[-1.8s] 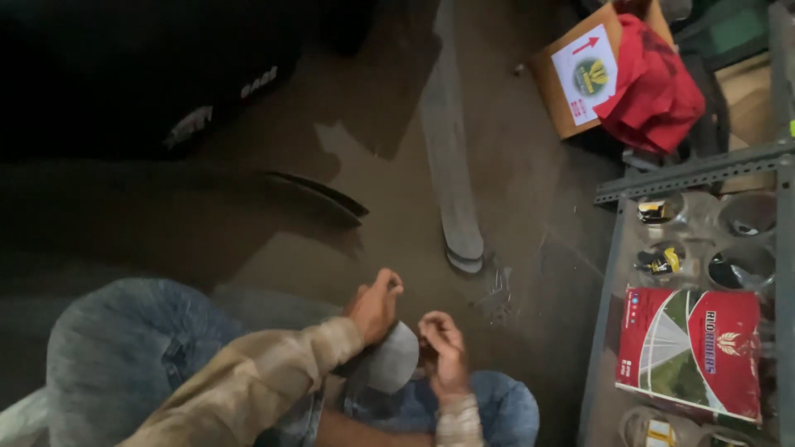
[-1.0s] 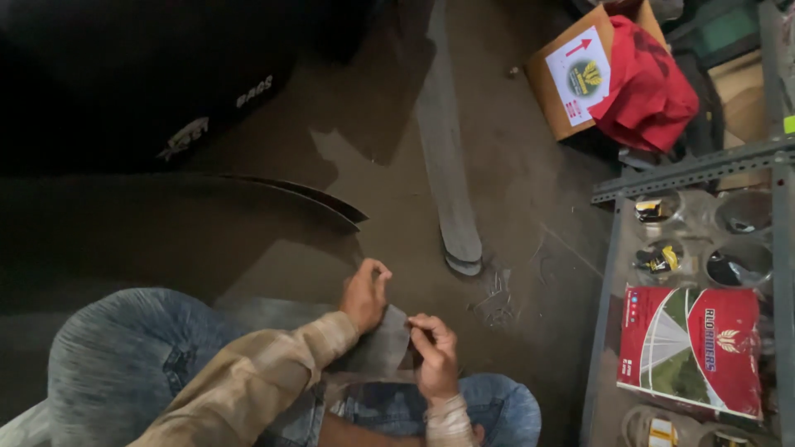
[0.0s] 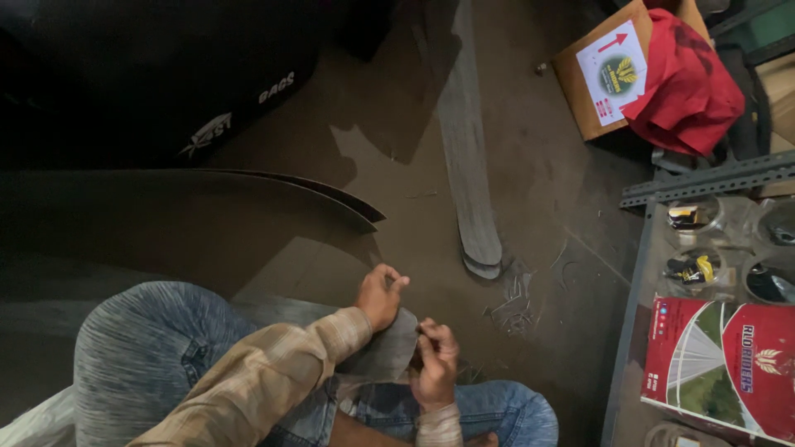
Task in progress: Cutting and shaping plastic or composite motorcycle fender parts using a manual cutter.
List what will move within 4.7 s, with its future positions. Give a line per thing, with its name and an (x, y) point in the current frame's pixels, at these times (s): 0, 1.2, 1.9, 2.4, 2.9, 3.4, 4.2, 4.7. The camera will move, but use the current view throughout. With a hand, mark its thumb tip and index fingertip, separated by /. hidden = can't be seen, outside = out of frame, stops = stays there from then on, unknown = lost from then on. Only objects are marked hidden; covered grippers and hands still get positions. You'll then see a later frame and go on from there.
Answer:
yellow-handled cutter blade: (419, 328) (428, 310) (392, 342) (411, 324) (412, 322) (413, 319) (410, 318) (416, 313)
left hand: (405, 278)/(395, 280) (426, 265)/(392, 293) (413, 247)/(388, 281) (412, 245)/(386, 277) (398, 249)/(389, 254) (408, 236)/(384, 264) (404, 232)/(378, 263) (391, 214)/(373, 246)
right hand: (422, 339)/(425, 333) (432, 317)/(429, 309) (401, 344)/(402, 342) (417, 328)/(415, 324) (394, 343)/(391, 344) (421, 317)/(418, 320) (414, 315)/(412, 316) (403, 331)/(399, 331)

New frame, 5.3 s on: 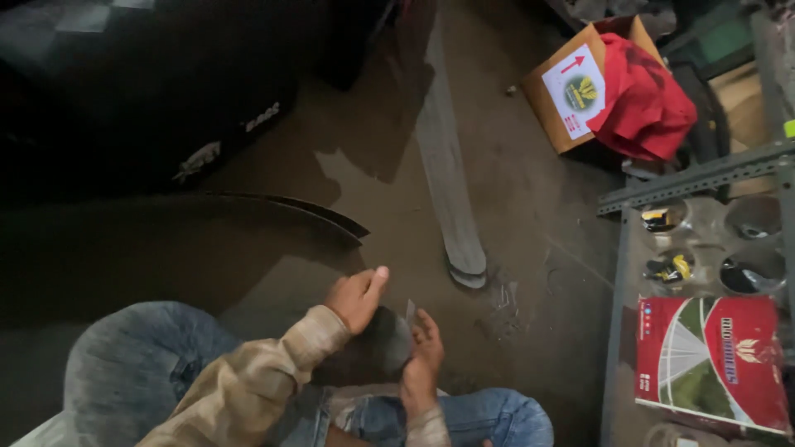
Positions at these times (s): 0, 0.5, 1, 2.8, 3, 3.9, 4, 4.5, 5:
long grey plastic strip: (255, 329) (233, 322) (241, 312) (459, 199) (173, 71) (250, 295) (262, 304) (252, 306) (246, 305)
yellow-handled cutter blade: (410, 315) (419, 344) hidden hidden (463, 342) (447, 338) (445, 337) (421, 295) (406, 282)
left hand: (387, 275)/(378, 290) (354, 314)/(340, 310) (351, 309)/(350, 305) (454, 318)/(465, 290) (429, 429)/(442, 410) (271, 284)/(262, 250) (293, 294)/(305, 261) (376, 324)/(379, 312) (377, 322)/(380, 314)
right hand: (407, 330)/(418, 312) (422, 343)/(427, 336) (383, 336)/(385, 310) (421, 433)/(420, 424) (429, 389)/(427, 379) (432, 364)/(438, 359) (439, 355)/(444, 352) (428, 300)/(430, 296) (411, 286)/(410, 281)

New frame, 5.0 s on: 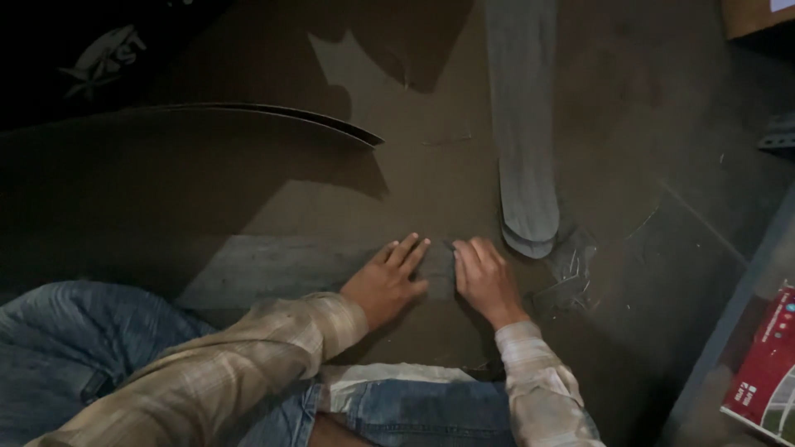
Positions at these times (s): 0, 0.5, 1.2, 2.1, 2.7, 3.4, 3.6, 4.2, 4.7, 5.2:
long grey plastic strip: (242, 271) (237, 270) (244, 268) (257, 271) (267, 270) (262, 272) (257, 271) (260, 268) (265, 266) (270, 273)
yellow-handled cutter blade: (452, 247) (447, 246) (452, 247) (462, 260) (463, 270) (459, 276) (457, 280) (452, 296) (424, 334) (499, 343)
left hand: (409, 294)/(415, 283) (412, 294)/(415, 283) (411, 291)/(413, 283) (413, 289)/(420, 282) (408, 287)/(415, 279) (413, 285)/(422, 279) (416, 285)/(421, 280) (421, 282)/(422, 276) (421, 282)/(427, 272) (427, 300)/(431, 269)
right hand: (460, 253)/(458, 244) (456, 254)/(454, 243) (466, 261)/(459, 242) (464, 271)/(465, 259) (465, 276)/(467, 272) (459, 289)/(462, 290) (455, 288)/(457, 289) (450, 293)/(454, 295) (440, 301)/(444, 310) (503, 327)/(508, 315)

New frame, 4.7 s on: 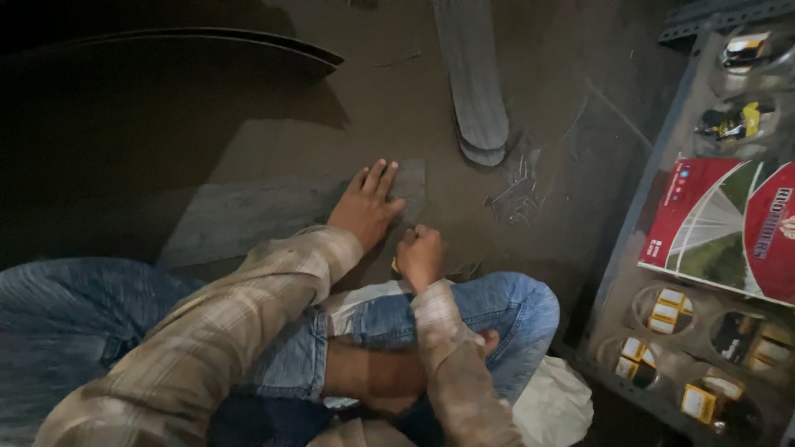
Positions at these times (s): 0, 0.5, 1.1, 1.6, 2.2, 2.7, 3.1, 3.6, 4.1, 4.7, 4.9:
long grey plastic strip: (224, 220) (232, 224) (270, 206) (249, 211) (226, 222) stops
yellow-handled cutter blade: (396, 262) (465, 257) (511, 227) (449, 185) (416, 170) (412, 169) (416, 167) (424, 172) (428, 178) (431, 186) (431, 187)
left hand: (387, 213)/(391, 203) (395, 228)/(396, 198) (404, 227)/(399, 194) (387, 223)/(394, 191) (385, 223)/(390, 193) (387, 218)/(389, 194) stops
right hand: (407, 229)/(411, 237) (467, 242)/(470, 232) (523, 212)/(515, 210) (452, 184)/(451, 181) (420, 171)/(419, 165) (416, 171)/(417, 166) (428, 177)/(419, 160) (433, 179)/(427, 167) (432, 181)/(431, 174) (433, 188)/(434, 180) (432, 189)/(434, 181)

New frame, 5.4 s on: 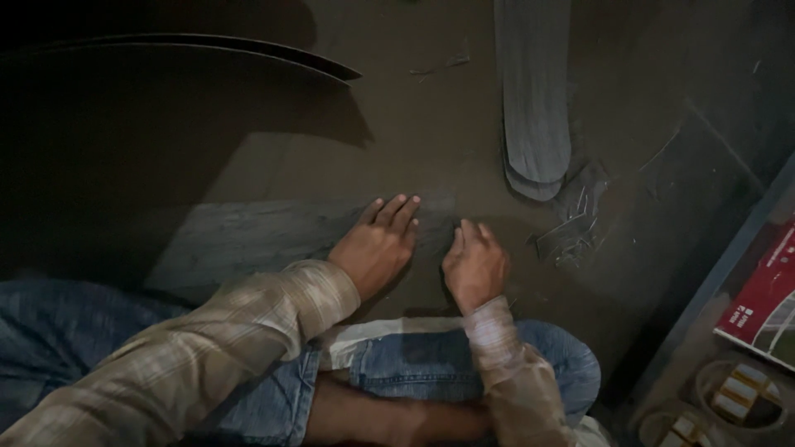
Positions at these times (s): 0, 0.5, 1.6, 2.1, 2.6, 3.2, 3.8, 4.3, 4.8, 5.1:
yellow-handled cutter blade: (458, 226) (453, 234) (438, 256) (419, 295) (464, 199) (448, 186) (448, 189) (437, 187) (457, 188) (448, 189)
left hand: (399, 247)/(407, 218) (400, 246)/(406, 218) (395, 240)/(403, 215) (397, 242)/(403, 218) (399, 242)/(409, 213) (411, 245)/(415, 219) (408, 246)/(415, 214) (412, 245)/(416, 217) stops
right hand: (458, 231)/(463, 223) (454, 239)/(459, 228) (435, 260)/(437, 265) (427, 265)/(426, 270) (468, 200)/(473, 194) (453, 187)/(454, 182) (457, 197)/(451, 184) (453, 196)/(445, 181) (459, 190)/(462, 180) (455, 192)/(449, 180)

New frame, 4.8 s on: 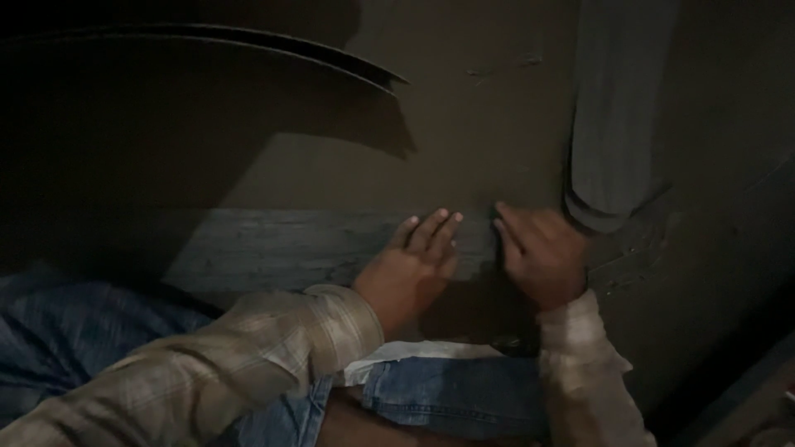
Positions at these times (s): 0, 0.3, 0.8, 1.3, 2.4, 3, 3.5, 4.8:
long grey plastic strip: (236, 250) (246, 248) (245, 246) (245, 247) (251, 245) (247, 244) (252, 244) (254, 241)
yellow-handled cutter blade: (494, 217) (484, 218) (481, 218) (490, 224) (500, 243) (497, 251) (494, 260) (470, 286)
right hand: (496, 220)/(501, 210) (491, 221)/(486, 209) (494, 225)/(482, 208) (514, 245)/(492, 212) (508, 255)/(503, 235) (499, 258)/(501, 243) (495, 266)/(499, 251) (470, 290)/(476, 282)

